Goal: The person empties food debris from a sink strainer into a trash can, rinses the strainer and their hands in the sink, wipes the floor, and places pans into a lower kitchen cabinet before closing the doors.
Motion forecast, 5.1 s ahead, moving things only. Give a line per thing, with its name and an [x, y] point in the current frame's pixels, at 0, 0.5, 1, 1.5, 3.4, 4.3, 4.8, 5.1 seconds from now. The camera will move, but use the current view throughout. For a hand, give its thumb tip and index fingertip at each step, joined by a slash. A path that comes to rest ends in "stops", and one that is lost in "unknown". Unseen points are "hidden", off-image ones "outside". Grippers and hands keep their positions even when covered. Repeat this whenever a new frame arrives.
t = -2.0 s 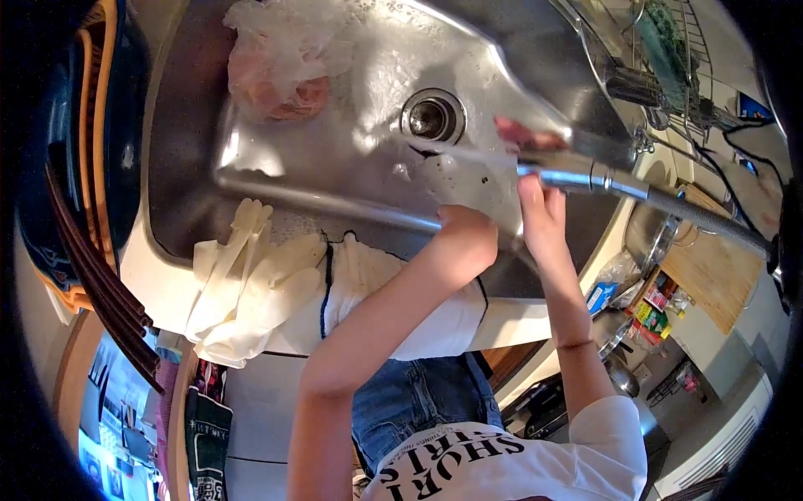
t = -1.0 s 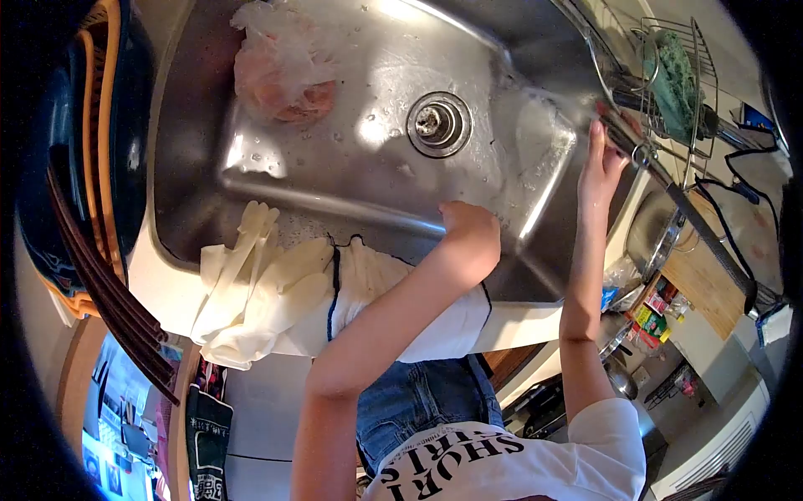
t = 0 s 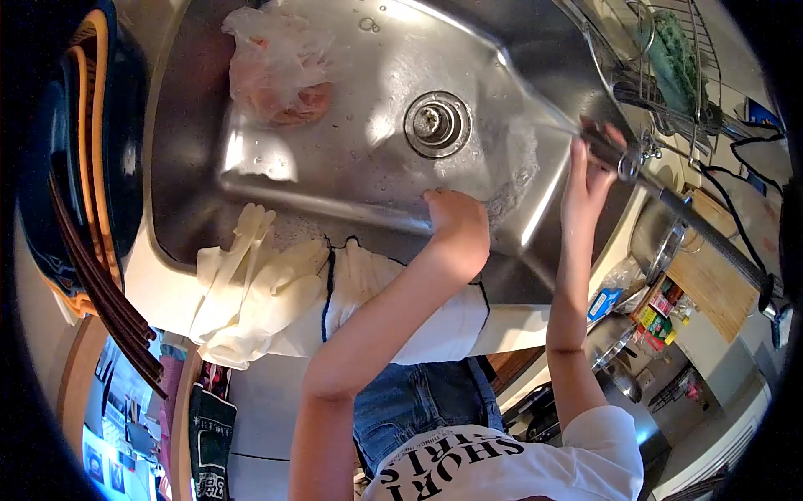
chrome faucet spray head: [609, 153] [546, 198] [753, 279] stops
left hand: [461, 224]/[457, 217] [475, 213]/[465, 193] [454, 188]/[450, 180] [463, 193]/[457, 179] [321, 127]/[362, 99] [469, 388]/[494, 357] [388, 406]/[410, 380] [326, 400]/[337, 380]
right hand: [577, 141]/[603, 127] [486, 211]/[508, 163] [714, 304]/[726, 182] [533, 140]/[507, 176] [622, 302]/[614, 267] [587, 330]/[599, 329] [599, 328]/[602, 324] [624, 340]/[617, 338]

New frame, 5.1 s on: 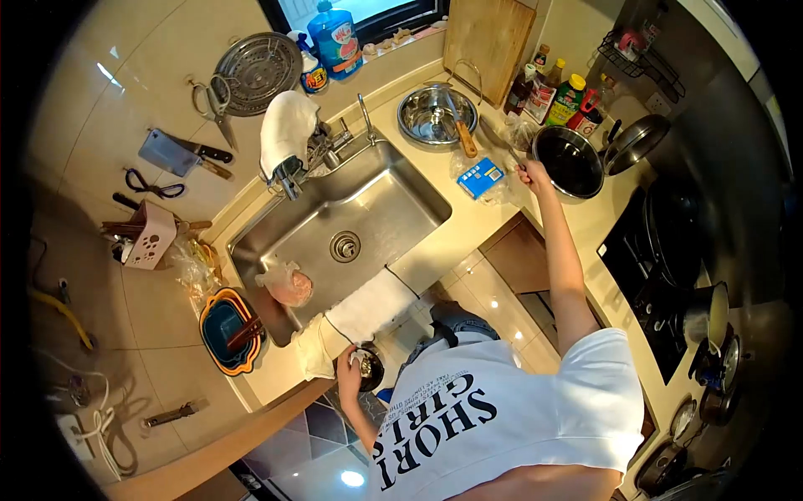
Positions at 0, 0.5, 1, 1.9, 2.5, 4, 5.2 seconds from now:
mesh strainer with handle: [498, 137] [408, 197] [411, 238] [525, 342] [530, 300] hidden hidden
wood-grain cabinet door: [514, 254] [514, 254] [514, 254] [530, 257] [513, 254] [499, 274] [499, 274]
left hand: [354, 359]/[353, 347] [366, 384]/[365, 372] [389, 385]/[390, 371] [568, 289]/[576, 275] [506, 306]/[512, 301] [454, 302]/[458, 298] [421, 333]/[423, 334]
right hand: [519, 156]/[515, 164] [447, 233]/[434, 218] [455, 269]/[446, 246] [526, 379]/[529, 369] [520, 346]/[528, 334] [487, 299]/[481, 295] [476, 271]/[470, 273]

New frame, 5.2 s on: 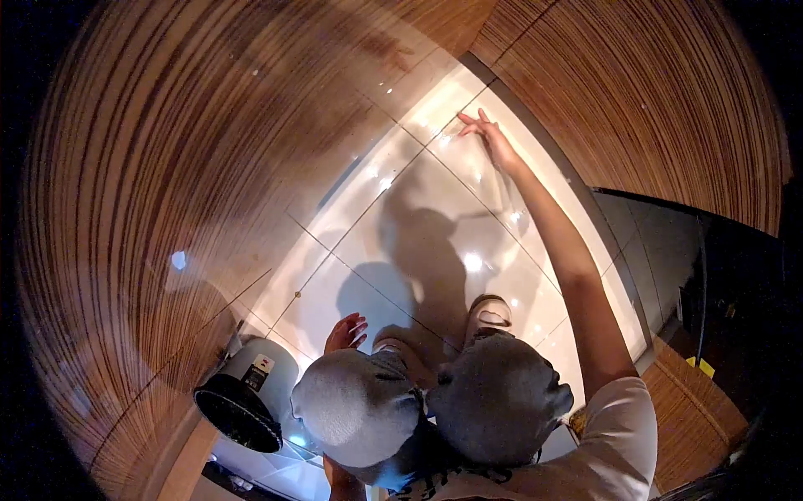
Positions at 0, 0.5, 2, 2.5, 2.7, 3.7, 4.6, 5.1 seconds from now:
left hand: [344, 321]/[353, 314] [336, 325]/[325, 315] [319, 301]/[296, 290] [338, 290]/[310, 279] [323, 294]/[299, 296] [304, 283]/[296, 292] [290, 313]/[278, 298] [316, 326]/[301, 305]
right hand: [476, 124]/[457, 130] [460, 143]/[456, 138] [465, 141]/[461, 142] [465, 148]/[461, 144] [464, 147]/[460, 143] [465, 152]/[459, 147] [464, 152]/[460, 148] [428, 182]/[412, 163]

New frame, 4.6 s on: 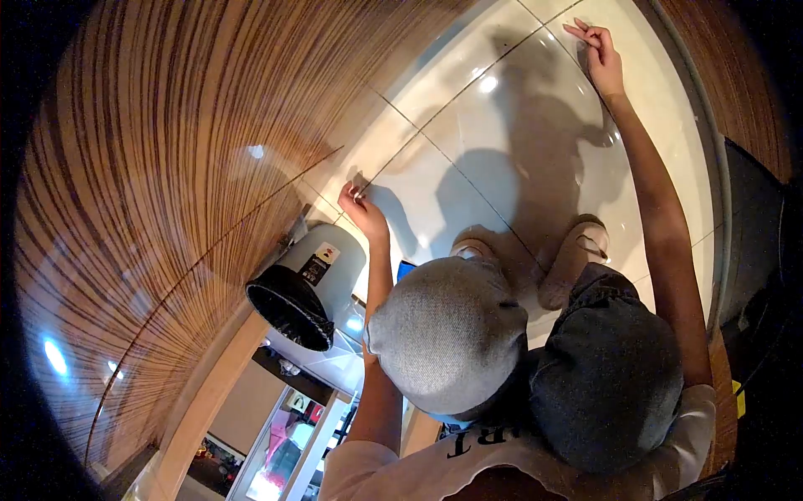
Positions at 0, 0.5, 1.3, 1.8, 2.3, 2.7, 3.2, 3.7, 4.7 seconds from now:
left hand: [362, 200]/[350, 181] [391, 216]/[377, 191] [414, 221]/[401, 196] [420, 221]/[405, 197] [408, 219]/[390, 198] [382, 210]/[367, 191] [394, 227]/[388, 213] [377, 335]/[394, 315] unknown
right hand: [593, 42]/[588, 36] [547, 66]/[529, 38] [506, 65]/[506, 56] [503, 37]/[502, 32] [542, 24]/[541, 25] [498, 30]/[498, 24] [498, 31]/[501, 27] [714, 218]/[702, 208] unknown

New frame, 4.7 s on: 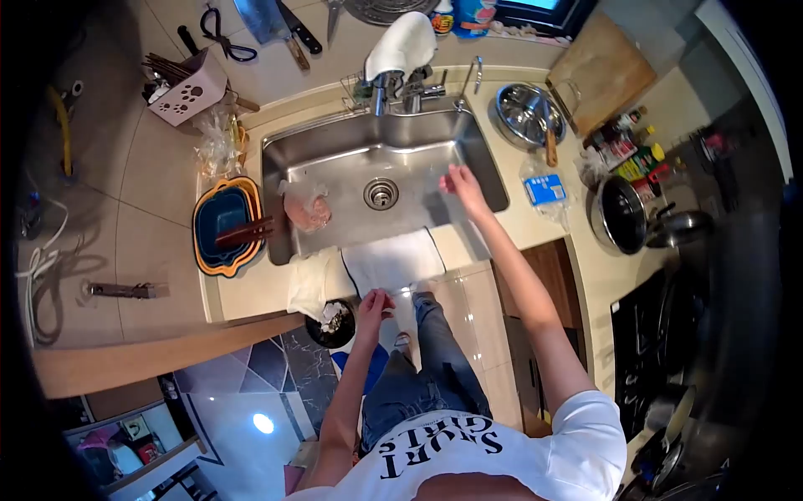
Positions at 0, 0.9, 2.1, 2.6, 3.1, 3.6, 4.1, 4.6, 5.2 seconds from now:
metal spatula with wooden handle: [548, 128] [548, 128] [548, 128] [548, 128] [548, 128] [548, 128] [547, 122] [504, 143] [535, 233]
left hand: [380, 288]/[388, 295] [371, 136]/[378, 141] [379, 164]/[385, 166] [382, 169]/[384, 169] [367, 185]/[375, 183] [364, 207]/[373, 186] [380, 233]/[378, 221] [374, 241]/[371, 231] [420, 235]/[424, 226]
right hand: [453, 163]/[448, 176] [449, 92]/[448, 97] [384, 150]/[383, 149] [438, 94]/[451, 81] [414, 202]/[410, 186] [421, 195]/[417, 180] [542, 148]/[553, 145] [514, 195]/[520, 184] [519, 287]/[522, 275]

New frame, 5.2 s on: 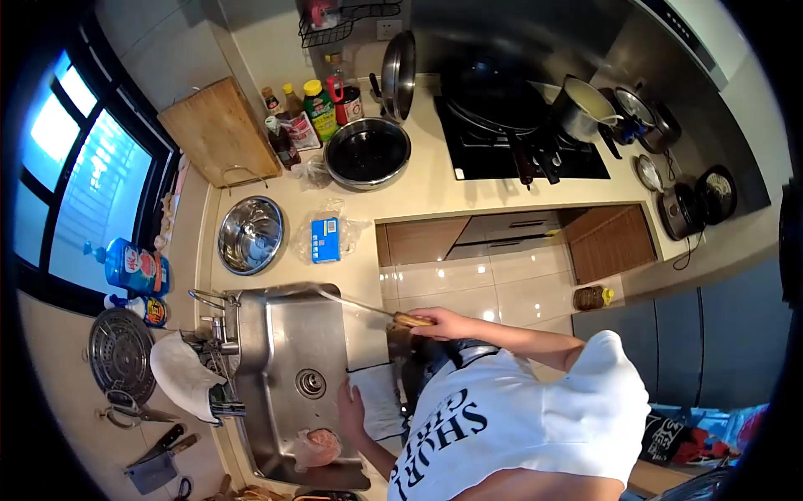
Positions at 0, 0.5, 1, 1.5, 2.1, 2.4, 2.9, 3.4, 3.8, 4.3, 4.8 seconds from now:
metal spatula with wooden handle: [364, 306] [482, 188] [590, 142] [580, 120] [519, 118] [523, 119] [526, 125] stops
black wok with wooden handle: [494, 100] [494, 100] [494, 100] [503, 96] [433, 160] [320, 252] [282, 350] [266, 352] [293, 283] [450, 277] [502, 294]
left hand: [352, 387]/[345, 379] [447, 295]/[443, 283] [526, 148]/[522, 154] [539, 168]/[533, 164] [553, 268]/[532, 260] [526, 316]/[495, 310] [444, 393]/[418, 406] [438, 409]/[424, 421] [486, 352]/[470, 365] [594, 270]/[560, 273] [494, 345]/[486, 343]
right hand: [413, 333]/[402, 318] [509, 255]/[503, 236] [597, 187]/[591, 178] [587, 158]/[583, 151] [542, 136]/[543, 123] [541, 131]/[546, 124] [407, 411]/[418, 408] [419, 420]/[413, 412] [477, 380]/[471, 365] [574, 275]/[576, 269] [528, 298]/[533, 297]

